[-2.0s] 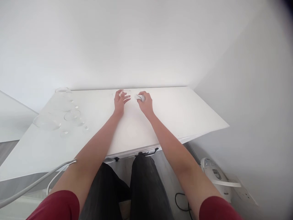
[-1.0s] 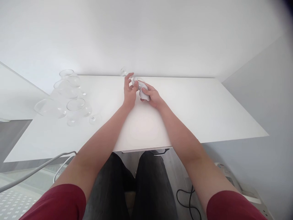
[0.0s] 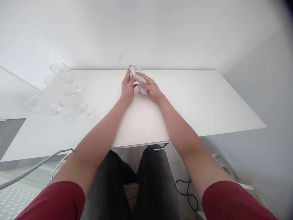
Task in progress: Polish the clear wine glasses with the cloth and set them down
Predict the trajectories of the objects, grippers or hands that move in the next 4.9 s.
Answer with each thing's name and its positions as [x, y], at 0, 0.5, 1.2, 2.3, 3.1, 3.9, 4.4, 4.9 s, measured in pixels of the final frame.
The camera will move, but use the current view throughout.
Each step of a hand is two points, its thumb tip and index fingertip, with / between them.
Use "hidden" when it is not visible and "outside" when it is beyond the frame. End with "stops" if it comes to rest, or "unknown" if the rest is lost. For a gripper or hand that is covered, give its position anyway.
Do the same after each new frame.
clear wine glass: [135, 71] [135, 72] [136, 74] [137, 72] [144, 75] [143, 78] [141, 77] [138, 77]
light grey cloth: [141, 82] [142, 83] [146, 81] [146, 81] [151, 77] [153, 75] [150, 75] [141, 79]
right hand: [139, 81]/[135, 74] [142, 78]/[137, 73] [145, 76]/[141, 74] [145, 76]/[141, 73] [156, 68]/[149, 72] [150, 73]/[147, 69] [146, 75]/[145, 75] [141, 79]/[140, 81]

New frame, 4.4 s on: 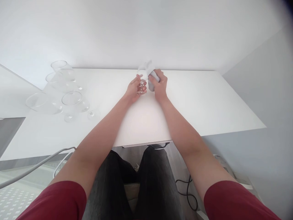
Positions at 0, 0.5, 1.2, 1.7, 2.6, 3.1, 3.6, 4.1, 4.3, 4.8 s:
clear wine glass: [142, 76] [140, 76] [142, 74] [141, 75] [144, 76] [143, 78] [142, 76] [143, 76] [140, 77] [134, 73]
light grey cloth: [152, 75] [143, 78] [150, 72] [145, 75] [152, 71] [152, 71] [150, 71] [151, 71] [145, 75] [139, 84]
left hand: [138, 70]/[145, 75] [133, 72]/[141, 75] [135, 70]/[143, 75] [137, 71]/[142, 76] [139, 71]/[143, 74] [139, 73]/[143, 76] [138, 70]/[141, 74] [142, 72]/[144, 76] [134, 70]/[142, 77] [127, 68]/[138, 71]
right hand: [148, 75]/[147, 74] [143, 78]/[142, 80] [150, 74]/[147, 76] [144, 78]/[143, 79] [153, 71]/[149, 73] [151, 72]/[149, 75] [149, 73]/[145, 75] [151, 71]/[147, 74] [143, 77]/[144, 80] [141, 81]/[139, 87]

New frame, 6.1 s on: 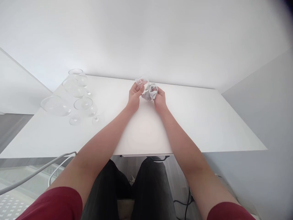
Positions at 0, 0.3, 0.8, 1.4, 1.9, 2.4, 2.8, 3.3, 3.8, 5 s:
clear wine glass: [142, 84] [138, 85] [145, 87] [141, 86] [143, 84] [140, 84] [144, 86] [152, 94] [157, 96] [146, 83]
light grey cloth: [150, 92] [155, 91] [160, 93] [155, 94] [147, 92] [146, 96] [160, 87] [157, 91] [165, 90] [148, 94]
left hand: [144, 84]/[144, 81] [143, 84]/[137, 83] [151, 89]/[148, 84] [141, 82]/[143, 81] [143, 83]/[145, 82] [136, 80]/[144, 82] [137, 80]/[147, 84] [149, 85]/[153, 94] [155, 89]/[158, 96] [139, 80]/[150, 81]
right hand: [154, 86]/[152, 90] [159, 84]/[159, 85] [159, 83]/[156, 91] [153, 84]/[151, 93] [150, 84]/[143, 88] [144, 91]/[144, 96] [168, 84]/[163, 79] [156, 86]/[154, 90] [174, 82]/[162, 84] [149, 89]/[146, 95]

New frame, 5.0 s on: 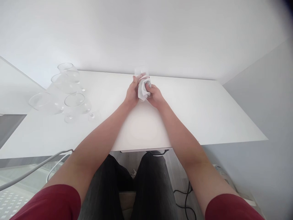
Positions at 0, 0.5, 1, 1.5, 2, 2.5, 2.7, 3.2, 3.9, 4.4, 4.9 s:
clear wine glass: [141, 76] [137, 77] [138, 73] [135, 73] [139, 73] [138, 75] [140, 76] [139, 76] [152, 84] [152, 86] [151, 88]
light grey cloth: [144, 87] [146, 85] [148, 85] [146, 87] [150, 86] [152, 84] [151, 86] [151, 83] [157, 79] [155, 80] [154, 82]
left hand: [134, 73]/[147, 74] [134, 73]/[144, 73] [136, 76]/[142, 69] [133, 75]/[140, 68] [137, 78]/[143, 68] [135, 75]/[143, 71] [139, 76]/[145, 73] [136, 75]/[142, 72] [151, 81]/[148, 88] stops
right hand: [144, 82]/[142, 89] [148, 78]/[146, 80] [148, 78]/[147, 80] [151, 75]/[146, 78] [149, 78]/[147, 82] [149, 78]/[151, 80] [152, 75]/[149, 82] [149, 78]/[150, 77] [164, 74]/[159, 76] [163, 74]/[160, 77] [161, 72]/[152, 79]

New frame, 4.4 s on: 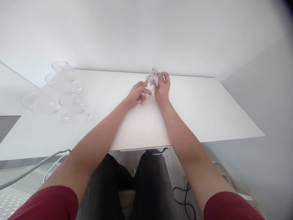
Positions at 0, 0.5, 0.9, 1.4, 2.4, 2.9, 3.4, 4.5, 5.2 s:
clear wine glass: [150, 84] [149, 86] [149, 87] [150, 87] [148, 90] [149, 82] [152, 78] [137, 78] [135, 78]
light grey cloth: [153, 78] [151, 80] [151, 82] [150, 84] [150, 88] [151, 80] [155, 78] [141, 78] [139, 79]
left hand: [149, 79]/[146, 87] [148, 79]/[148, 88] [148, 80]/[147, 88] [150, 81]/[148, 88] [150, 82]/[144, 88] [136, 70]/[146, 79] [137, 68]/[147, 74] [132, 72]/[135, 75] [137, 77]/[134, 76]
right hand: [160, 72]/[158, 75] [158, 69]/[150, 77] [156, 73]/[151, 78] unknown

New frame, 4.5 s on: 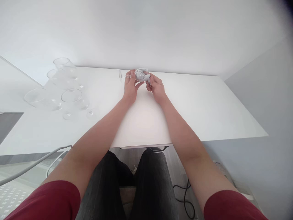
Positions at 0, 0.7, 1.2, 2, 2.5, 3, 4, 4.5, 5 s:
clear wine glass: [139, 75] [137, 75] [140, 74] [141, 74] [140, 76] [140, 77] [137, 77] [141, 77] [144, 78]
light grey cloth: [142, 75] [141, 76] [143, 77] [144, 76] [143, 78] [143, 79] [152, 78] [153, 91] [152, 92]
left hand: [133, 69]/[137, 72] [138, 74]/[135, 73] [142, 79]/[140, 69] [143, 76]/[140, 69] [145, 77]/[141, 73] [145, 76]/[142, 73] [142, 75]/[139, 70] [149, 81]/[145, 72] [149, 82]/[145, 70]
right hand: [150, 74]/[143, 73] [143, 84]/[140, 76] [146, 84]/[147, 83] [148, 83]/[147, 79] [146, 85]/[146, 81] [147, 87]/[147, 82] [157, 75]/[158, 80] [154, 74]/[159, 81] [153, 73]/[151, 79]

